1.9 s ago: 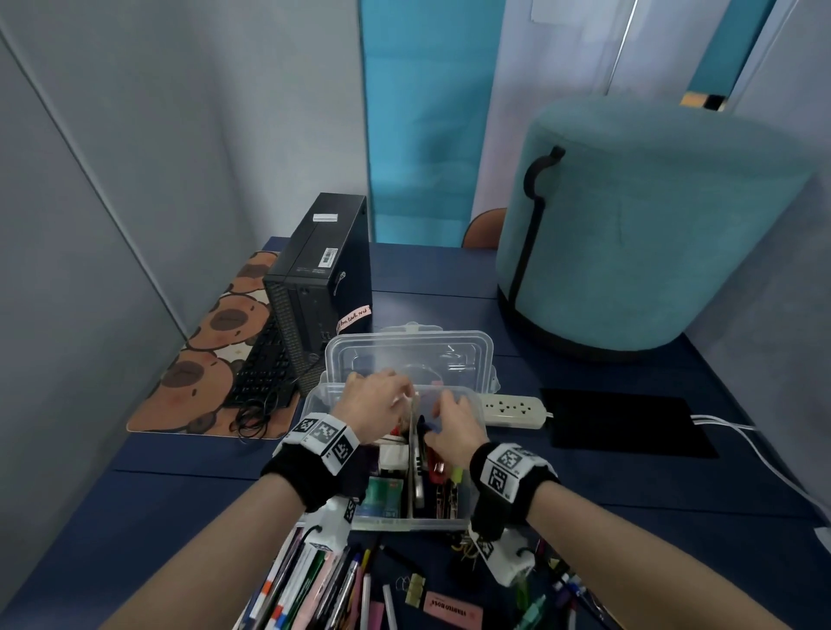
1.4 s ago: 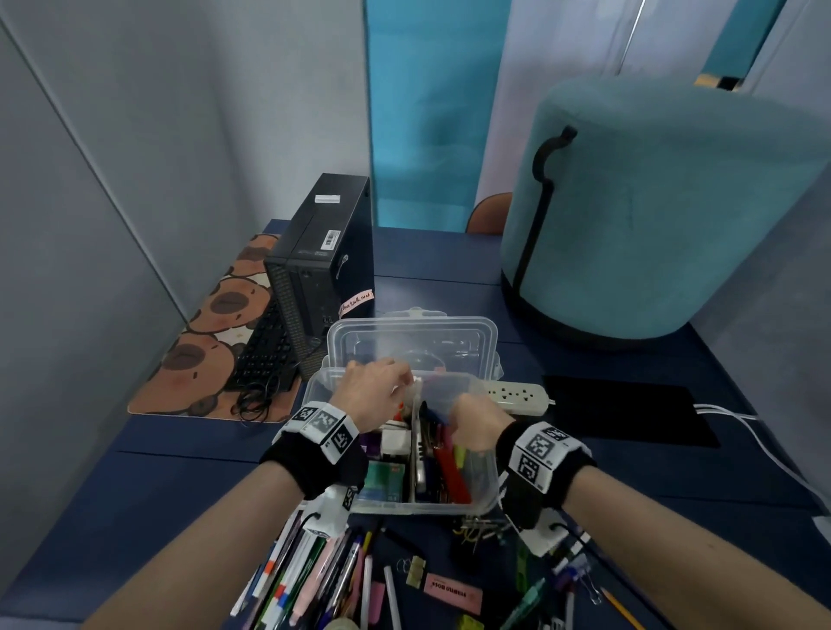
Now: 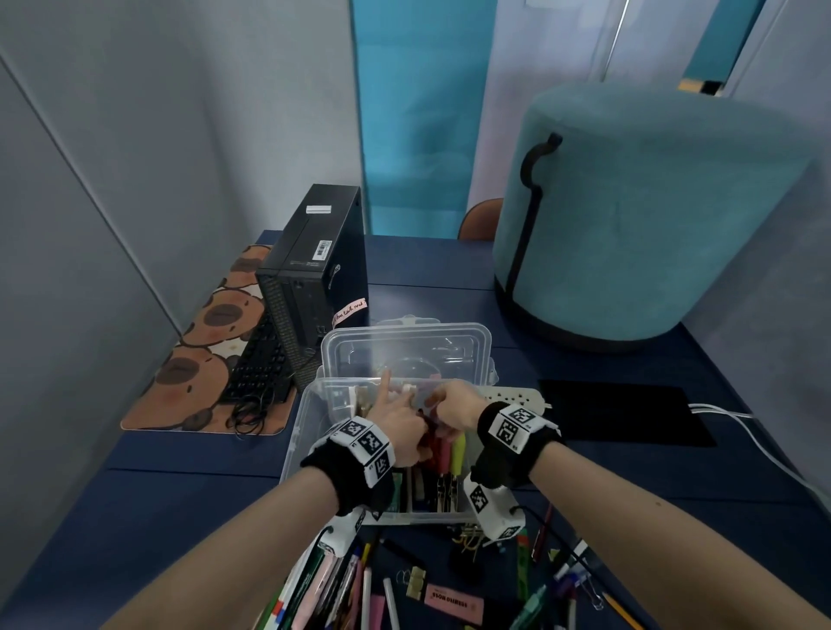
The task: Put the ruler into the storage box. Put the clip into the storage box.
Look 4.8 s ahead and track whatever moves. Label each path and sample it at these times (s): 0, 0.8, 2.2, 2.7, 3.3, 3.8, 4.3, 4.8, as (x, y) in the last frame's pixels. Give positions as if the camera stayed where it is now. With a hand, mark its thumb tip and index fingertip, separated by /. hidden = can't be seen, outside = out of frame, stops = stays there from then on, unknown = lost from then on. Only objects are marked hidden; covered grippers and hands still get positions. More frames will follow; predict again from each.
yellow-handled small scissors: (465, 538) (465, 538) (465, 538) (465, 538) (465, 538) (485, 564) (477, 541) (458, 581)
small silver metal clip: hidden hidden (511, 460) (511, 460) (511, 460) (511, 460) (533, 483) (468, 462)
pink highlighter: (453, 603) (453, 603) (453, 603) outside stops
left hand: (432, 450)/(417, 438) (435, 466)/(421, 436) outside/(454, 596) outside (482, 572)/(479, 523) (454, 570)/(462, 538) (451, 563)/(456, 518) (450, 571)/(453, 560)
right hand: (442, 411)/(430, 412) (447, 430)/(451, 437) (509, 586)/(502, 564) (476, 620)/(454, 572) (534, 529)/(520, 502) (530, 471)/(512, 450) (542, 474)/(548, 465) (477, 443)/(488, 441)

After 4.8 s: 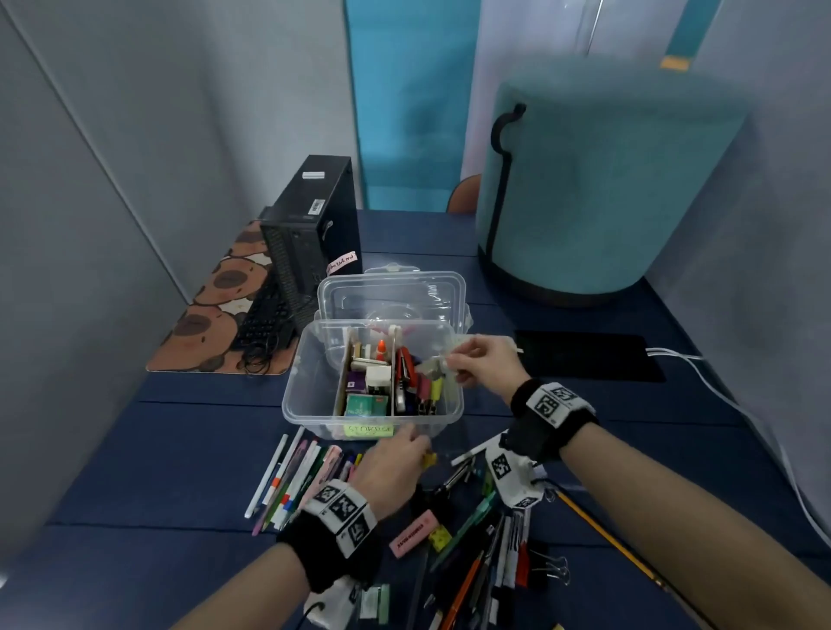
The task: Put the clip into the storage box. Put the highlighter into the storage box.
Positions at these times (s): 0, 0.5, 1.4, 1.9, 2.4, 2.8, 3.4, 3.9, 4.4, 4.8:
yellow-handled small scissors: (427, 459) (411, 375) hidden hidden hidden hidden hidden hidden hidden hidden
short green ruler: (491, 471) (491, 471) (491, 471) (491, 471) (491, 471) (491, 471) (491, 471) (491, 471) (491, 471) (495, 455)
large black binder clip: (548, 569) (548, 569) (548, 569) (548, 569) (548, 569) (548, 569) (548, 569) (540, 552) (561, 515) hidden
left hand: (423, 456)/(426, 451) (409, 368)/(414, 358) (413, 406)/(408, 410) (415, 404)/(412, 410) (382, 397)/(384, 388) (422, 527)/(421, 513) (430, 521)/(414, 500) (439, 503)/(437, 487) (481, 467)/(479, 457) (497, 474)/(481, 457)
right hand: (447, 361)/(456, 358) (434, 406)/(433, 398) (425, 405)/(429, 402) (425, 398)/(427, 407) (427, 396)/(428, 409) (465, 468)/(457, 461) (567, 511)/(564, 500) (534, 577)/(545, 546) (555, 498)/(565, 483) (542, 462)/(551, 464)

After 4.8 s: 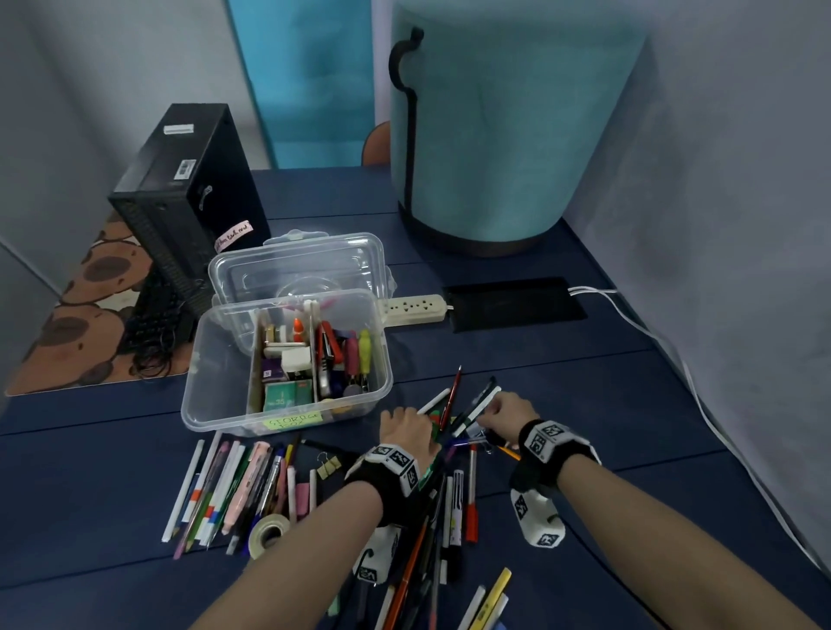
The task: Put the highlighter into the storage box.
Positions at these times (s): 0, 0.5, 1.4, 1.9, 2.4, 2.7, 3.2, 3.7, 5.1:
short green ruler: (434, 420) (437, 400) hidden hidden (369, 344) stops
large black binder clip: hidden hidden hidden (486, 416) (504, 443) (512, 496) (525, 503) hidden (534, 478)
left hand: (436, 438)/(420, 424) (433, 414)/(418, 414) (360, 330)/(362, 334) (369, 311)/(376, 302) (368, 464)/(369, 463) (410, 452)/(415, 433) (370, 433)/(381, 427) (339, 453)/(350, 445) (346, 469)/(347, 438)
right hand: (479, 418)/(487, 419) (466, 435)/(479, 423) (468, 410)/(473, 411) (486, 396)/(473, 405) (491, 407)/(492, 426) (495, 466)/(490, 462) (503, 468)/(504, 466) (447, 426)/(461, 411) (512, 463)/(501, 439)

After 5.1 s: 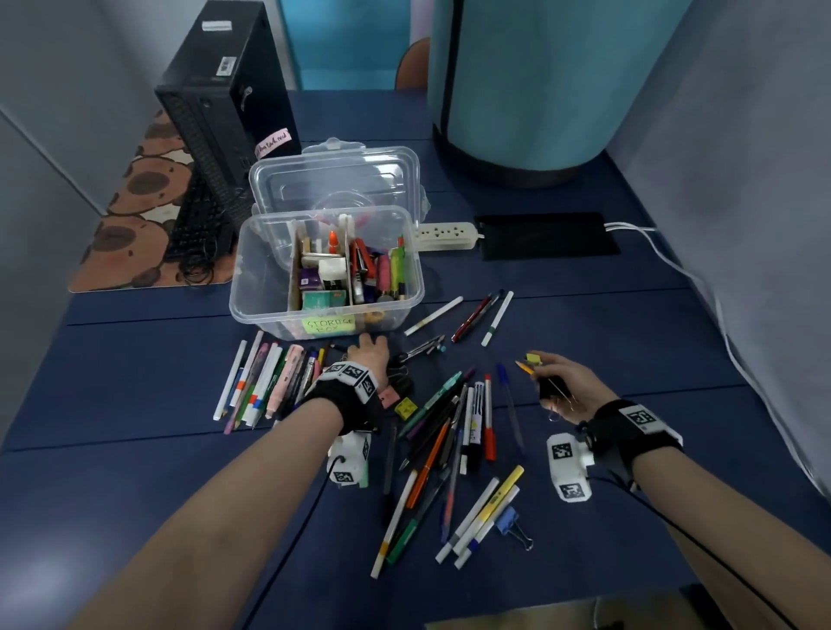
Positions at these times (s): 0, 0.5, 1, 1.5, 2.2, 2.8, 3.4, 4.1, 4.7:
large black binder clip: (553, 390) (540, 450) (518, 428) (495, 407) (458, 279) (444, 251) (383, 247) hidden hidden
left hand: (375, 375)/(376, 349) (382, 362)/(381, 355) (382, 352)/(381, 359) (399, 366)/(395, 373) (374, 264)/(378, 263) (368, 250)/(384, 257) (389, 259)/(386, 238) (374, 272)/(369, 270) (341, 273)/(345, 276)
right hand: (533, 376)/(523, 355) (502, 429)/(506, 432) (500, 537)/(515, 502) (457, 393)/(470, 402) (445, 272)/(442, 270) (437, 236)/(437, 237) (383, 229)/(379, 228) (374, 265)/(382, 268) (391, 289)/(375, 289)

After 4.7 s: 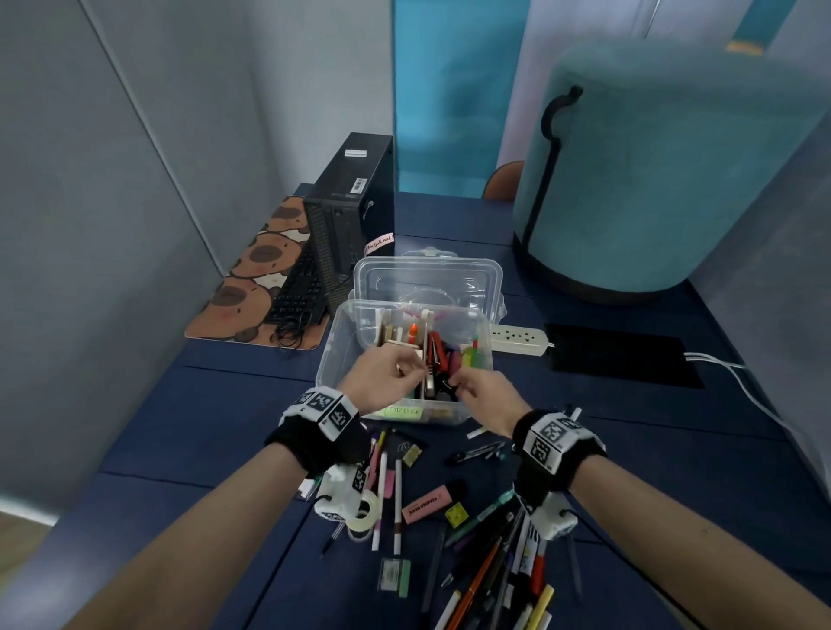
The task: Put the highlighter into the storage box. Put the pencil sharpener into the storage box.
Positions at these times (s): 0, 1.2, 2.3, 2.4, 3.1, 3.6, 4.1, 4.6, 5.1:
green eraser: (404, 578) (404, 578) (407, 585) (405, 581) hidden hidden hidden (412, 374) (412, 381)
small clear-cased sharpener: (390, 574) (390, 574) (392, 577) (391, 573) (429, 345) (433, 353) (425, 358) hidden hidden
white tape roll: (364, 510) (364, 510) hidden hidden (380, 361) hidden hidden hidden hidden
left hand: (423, 369)/(425, 372) (363, 404)/(362, 376) (369, 535)/(388, 485) (370, 530)/(389, 487) (391, 378)/(389, 336) (398, 385)/(400, 372) (398, 381)/(393, 386) (391, 383)/(380, 393) (390, 383)/(379, 392)
right hand: (464, 390)/(448, 386) (469, 367)/(460, 373) (390, 608)/(394, 551) (386, 597)/(392, 545) (411, 355)/(431, 335) (416, 357)/(433, 339) (408, 368)/(427, 347) (408, 382)/(404, 365) (413, 386)/(398, 380)

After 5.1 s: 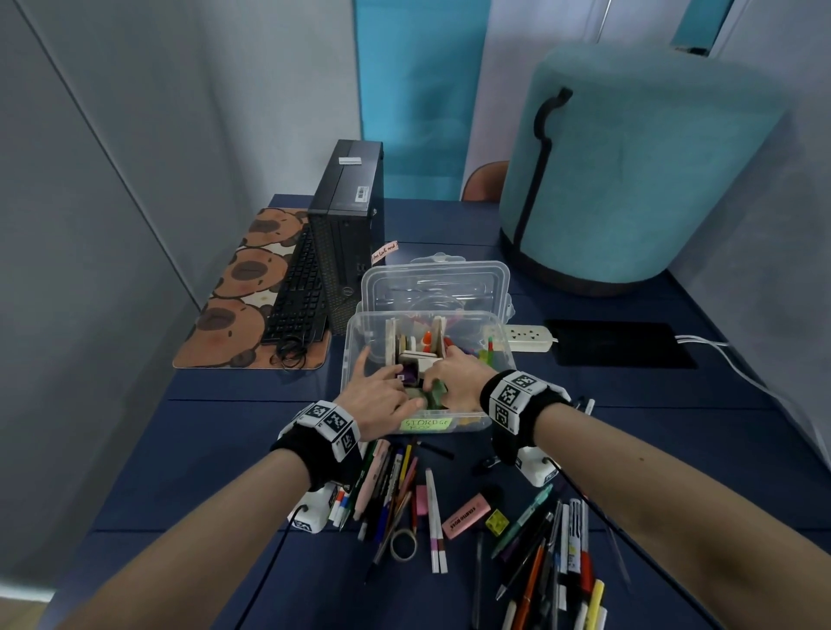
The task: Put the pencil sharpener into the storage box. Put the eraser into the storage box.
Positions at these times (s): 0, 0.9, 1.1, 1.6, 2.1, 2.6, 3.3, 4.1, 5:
pink highlighter: (466, 516) (466, 516) (466, 516) (462, 517) (482, 497) stops
yellow pencil sharpener: (496, 522) (496, 522) (496, 522) (496, 522) (496, 522) (500, 511) (488, 474) (481, 410) (444, 358)
pink eraser: (422, 500) (422, 500) (422, 500) (422, 500) (425, 501) (400, 478) hidden hidden hidden
left hand: (419, 396)/(403, 406) (437, 469)/(430, 467) (409, 513)/(417, 495) (383, 499)/(386, 490) (425, 507)/(423, 467) (404, 488)/(410, 469) (407, 559)/(406, 512) (417, 397)/(414, 385) (408, 387)/(408, 381)
right hand: (440, 396)/(423, 391) (469, 469)/(465, 456) (484, 521)/(464, 487) (486, 509)/(475, 490) (528, 499)/(520, 491) (495, 512)/(497, 491) (490, 470)/(481, 465) (480, 411)/(467, 401) (443, 352)/(452, 352)

